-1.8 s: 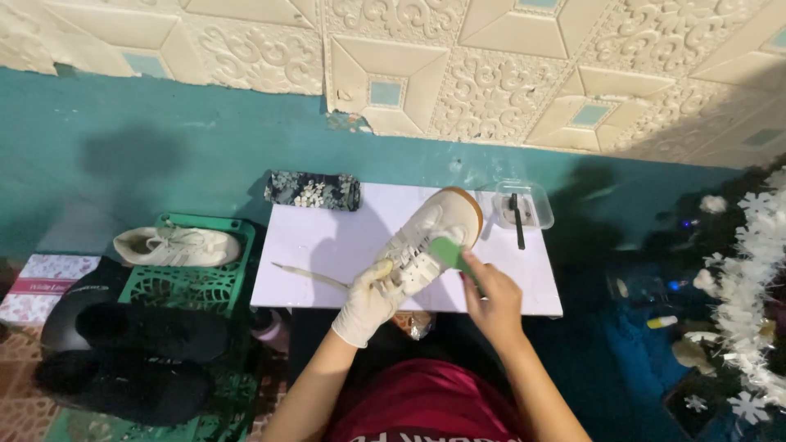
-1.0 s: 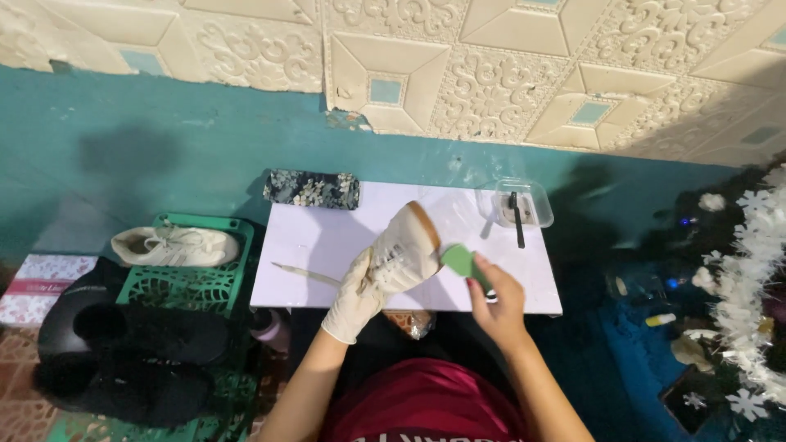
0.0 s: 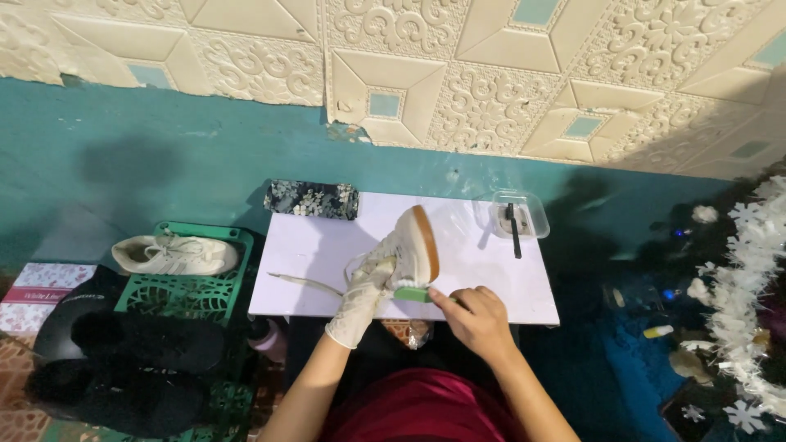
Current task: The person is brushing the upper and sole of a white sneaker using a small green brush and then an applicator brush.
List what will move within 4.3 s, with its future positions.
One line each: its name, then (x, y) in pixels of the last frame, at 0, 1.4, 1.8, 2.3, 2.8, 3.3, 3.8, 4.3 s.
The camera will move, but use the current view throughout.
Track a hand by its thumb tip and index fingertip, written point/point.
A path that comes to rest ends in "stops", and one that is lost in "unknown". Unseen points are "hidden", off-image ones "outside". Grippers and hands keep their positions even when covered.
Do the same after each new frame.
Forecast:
white sneaker with brown sole: (407, 254) (422, 267) (423, 266) (422, 263) (426, 268) (420, 264) (413, 255) (406, 249)
small green scrub brush: (424, 296) (477, 256) (482, 261) (464, 283) (483, 261) (440, 295) (428, 286) (413, 293)
left hand: (395, 255)/(390, 264) (405, 255)/(399, 262) (402, 261)/(397, 269) (402, 270)/(405, 259) (406, 276)/(402, 269) (395, 269)/(405, 258) (377, 258)/(388, 261) (370, 249)/(383, 245)
right hand: (447, 299)/(434, 293) (489, 278)/(485, 251) (499, 285)/(492, 257) (483, 303)/(474, 272) (500, 285)/(496, 253) (458, 315)/(454, 289) (436, 299)/(434, 278) (420, 307)/(417, 285)

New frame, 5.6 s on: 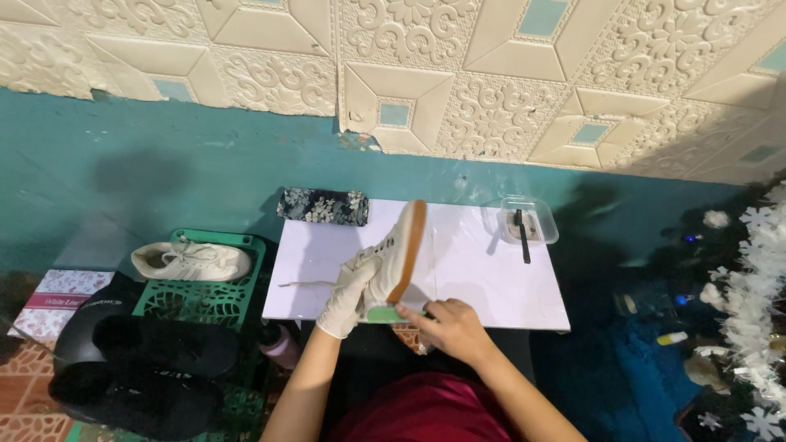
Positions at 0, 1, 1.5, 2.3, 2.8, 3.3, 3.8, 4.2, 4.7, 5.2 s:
white sneaker with brown sole: (395, 260) (384, 295) (382, 311) (406, 292) (414, 284) (423, 273) stops
small green scrub brush: (395, 316) (394, 333) (398, 321) (395, 334) (389, 330) (407, 310) (434, 285) (422, 292) (429, 277) (416, 279)
left hand: (367, 259)/(381, 244) (354, 262)/(387, 255) (343, 264)/(367, 267) (345, 294)/(369, 269) (354, 287)/(374, 269) (358, 266)/(395, 268) (360, 264)/(388, 251) (361, 269)/(379, 251) (367, 271)/(380, 251) (369, 272)/(387, 256)
right hand: (419, 316)/(402, 306) (409, 336)/(400, 324) (406, 332)/(400, 305) (404, 342)/(395, 320) (405, 341)/(397, 319) (421, 324)/(413, 300) (440, 305)/(445, 278) (429, 313)/(431, 284) (432, 298)/(439, 271) (425, 299)/(426, 269)

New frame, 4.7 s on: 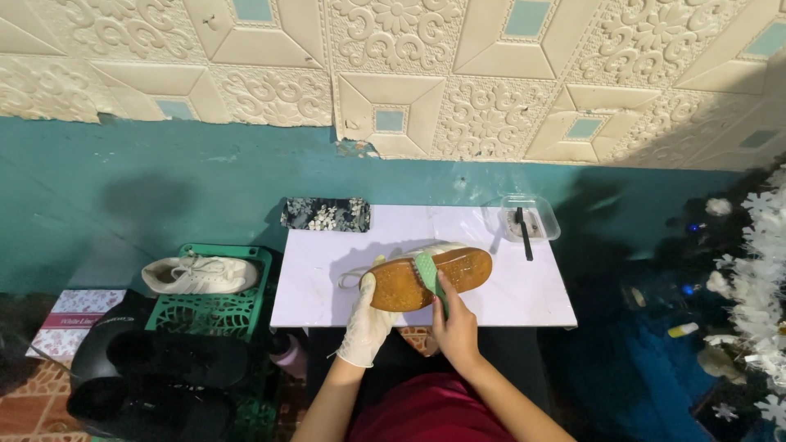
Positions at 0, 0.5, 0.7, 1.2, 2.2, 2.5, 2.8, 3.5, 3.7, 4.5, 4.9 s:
small green scrub brush: (431, 280) (419, 283) (512, 231) (535, 222) (425, 284) (411, 294) (398, 295) (384, 290) (379, 302) (426, 286) (432, 306)
left hand: (369, 277)/(382, 257) (371, 278)/(389, 261) (369, 277)/(384, 257) (368, 275)/(387, 256) (363, 275)/(387, 261) (362, 275)/(388, 261) (359, 277)/(383, 264) (349, 279)/(375, 268) (343, 279)/(378, 267) (367, 276)/(382, 262) (368, 276)/(382, 265)
right hand: (435, 301)/(441, 274) (428, 303)/(427, 272) (511, 248)/(521, 224) (544, 233)/(544, 235) (439, 303)/(433, 274) (426, 313)/(419, 285) (415, 312)/(404, 284) (401, 303)/(391, 277) (399, 317)/(384, 288) (438, 305)/(433, 277) (446, 322)/(437, 295)

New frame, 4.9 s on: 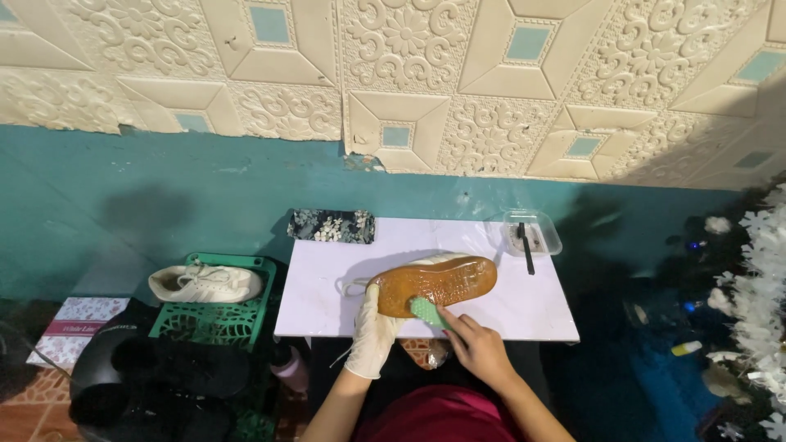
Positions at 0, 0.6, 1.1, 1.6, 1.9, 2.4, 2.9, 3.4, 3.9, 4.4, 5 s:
small green scrub brush: (436, 317) (487, 308) (500, 303) (495, 303) (498, 292) (470, 290) (495, 272) (468, 277) (476, 269) (456, 284) (426, 308)
left hand: (373, 285)/(387, 274) (372, 283)/(385, 272) (373, 281)/(388, 269) (374, 281)/(392, 272) (391, 285)/(392, 277) (395, 287)/(395, 282) (398, 287)/(400, 284) (396, 288)/(399, 282) (399, 293)/(393, 300) (408, 301)/(400, 308) (396, 296)/(390, 301)
right hand: (449, 333)/(440, 306) (491, 327)/(493, 301) (501, 322)/(507, 295) (496, 320)/(502, 293) (498, 308)/(504, 282) (477, 312)/(478, 280) (499, 293)/(503, 265) (480, 299)/(474, 267) (485, 292)/(485, 261) (468, 300)/(458, 274) (442, 326)/(428, 301)

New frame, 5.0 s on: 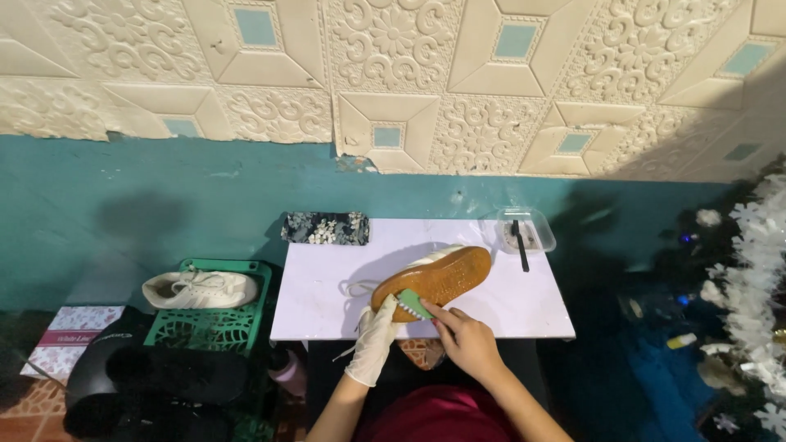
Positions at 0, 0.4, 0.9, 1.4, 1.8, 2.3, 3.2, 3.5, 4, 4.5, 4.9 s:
white sneaker with brown sole: (431, 281) (429, 280) (430, 281) (431, 282) (431, 282) (434, 283) (434, 278) (435, 282) (413, 277) stops
small green scrub brush: (421, 308) (436, 308) (446, 301) (446, 300) (425, 311) (420, 313) (436, 304) (443, 299) (438, 294) (408, 321) (411, 321)
left hand: (391, 297)/(385, 302) (392, 295)/(387, 292) (398, 295)/(388, 298) (386, 294)/(391, 283) (382, 292)/(391, 280) (383, 291)/(391, 284) (384, 289)/(394, 289) (413, 300)/(396, 294) (355, 274)/(364, 260) (375, 279)/(365, 272) (376, 279)/(366, 275)
right hand: (437, 325)/(423, 301) (453, 324)/(441, 299) (458, 317)/(450, 293) (458, 317)/(451, 294) (437, 329)/(433, 303) (433, 330)/(427, 306) (441, 318)/(445, 298) (448, 313)/(449, 301) (447, 315)/(447, 293) (423, 337)/(419, 320) (421, 335)/(427, 332)

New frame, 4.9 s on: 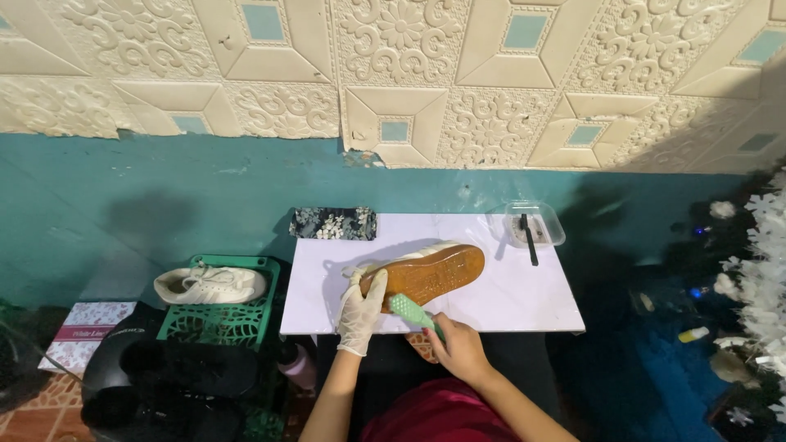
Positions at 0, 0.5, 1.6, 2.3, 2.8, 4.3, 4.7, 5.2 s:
small green scrub brush: (418, 317) (371, 415) (401, 357) (422, 307) (419, 308) (403, 318) (407, 310) (412, 305)
left hand: (383, 274)/(373, 271) (383, 276)/(372, 270) (383, 277)/(375, 271) (383, 278)/(372, 272) (385, 279)/(378, 273) (372, 276)/(371, 271) (371, 296)/(375, 278) (372, 295)/(375, 278)
right hand: (428, 330)/(434, 327) outside/(394, 428) (409, 389)/(407, 393) (424, 322)/(423, 327) (420, 323)/(416, 327) (413, 332)/(411, 343) (421, 325)/(411, 337) (424, 319)/(417, 333)

